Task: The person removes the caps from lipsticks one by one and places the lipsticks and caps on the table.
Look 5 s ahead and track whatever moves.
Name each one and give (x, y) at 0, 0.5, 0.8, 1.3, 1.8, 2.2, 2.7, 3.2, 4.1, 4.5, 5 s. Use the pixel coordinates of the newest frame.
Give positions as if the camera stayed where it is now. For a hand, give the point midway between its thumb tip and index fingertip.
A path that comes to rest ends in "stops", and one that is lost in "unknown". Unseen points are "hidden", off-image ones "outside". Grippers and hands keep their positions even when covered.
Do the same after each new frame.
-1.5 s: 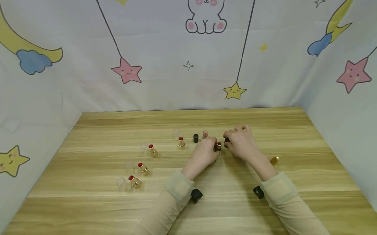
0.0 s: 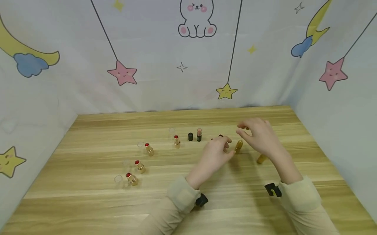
gold lipstick cap: (240, 144) (240, 144) (240, 143) (240, 142) (241, 142) (246, 140) (246, 141) (245, 142) (254, 133) (254, 133) (248, 137)
left hand: (228, 146) (233, 151) (232, 150) (234, 150) (233, 149) (236, 149) (236, 149) (235, 150) (232, 152) (232, 153) (231, 156)
right hand: (233, 130) (235, 138) (234, 141) (233, 142) (233, 143) (238, 139) (240, 138) (239, 138) (248, 131) (248, 130) (242, 134)

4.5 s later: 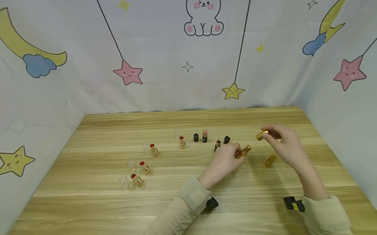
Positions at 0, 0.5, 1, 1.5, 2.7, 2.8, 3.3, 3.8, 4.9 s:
gold lipstick tube: (243, 151) (243, 155) (240, 156) (239, 156) (237, 156) (236, 156) (236, 156) hidden (235, 157)
gold lipstick cap: (262, 135) (255, 138) (250, 142) (246, 145) (245, 151) (245, 152) (245, 152) hidden (245, 152)
left hand: (238, 156) (238, 158) (235, 159) (232, 160) (231, 159) (231, 159) (232, 158) (248, 154) (260, 164)
right hand: (256, 132) (249, 136) (242, 140) (239, 144) (239, 151) (239, 151) (242, 149) (255, 148) (266, 152)

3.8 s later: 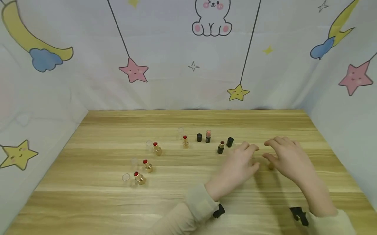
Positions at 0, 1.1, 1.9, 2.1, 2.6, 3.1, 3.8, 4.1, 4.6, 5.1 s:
gold lipstick tube: (271, 166) (271, 166) (273, 165) (274, 165) (275, 165) (267, 172) (260, 174) (258, 175) stops
gold lipstick cap: (278, 160) (278, 160) (279, 159) (279, 159) (282, 161) (281, 170) (276, 173) stops
left hand: (252, 156) (264, 166) (266, 165) (266, 165) (268, 169) (263, 173) (260, 176) (258, 177) stops
right hand: (260, 150) (271, 154) (268, 157) (268, 158) (272, 161) (277, 168) (275, 172) (273, 173) stops

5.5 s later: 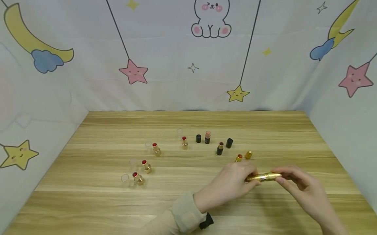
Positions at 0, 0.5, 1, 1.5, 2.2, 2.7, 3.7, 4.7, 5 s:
gold lipstick tube: (254, 178) (254, 177) (256, 177) (257, 176) (263, 172) (264, 173) (263, 173) (259, 173) (258, 173)
gold lipstick cap: (273, 176) (274, 176) (277, 174) (282, 171) (284, 167) (282, 166) (279, 168) (275, 173) (275, 174)
right hand: (271, 175) (273, 174) (275, 172) (279, 168) (281, 164) (278, 163) (274, 166) (267, 172) (266, 173)

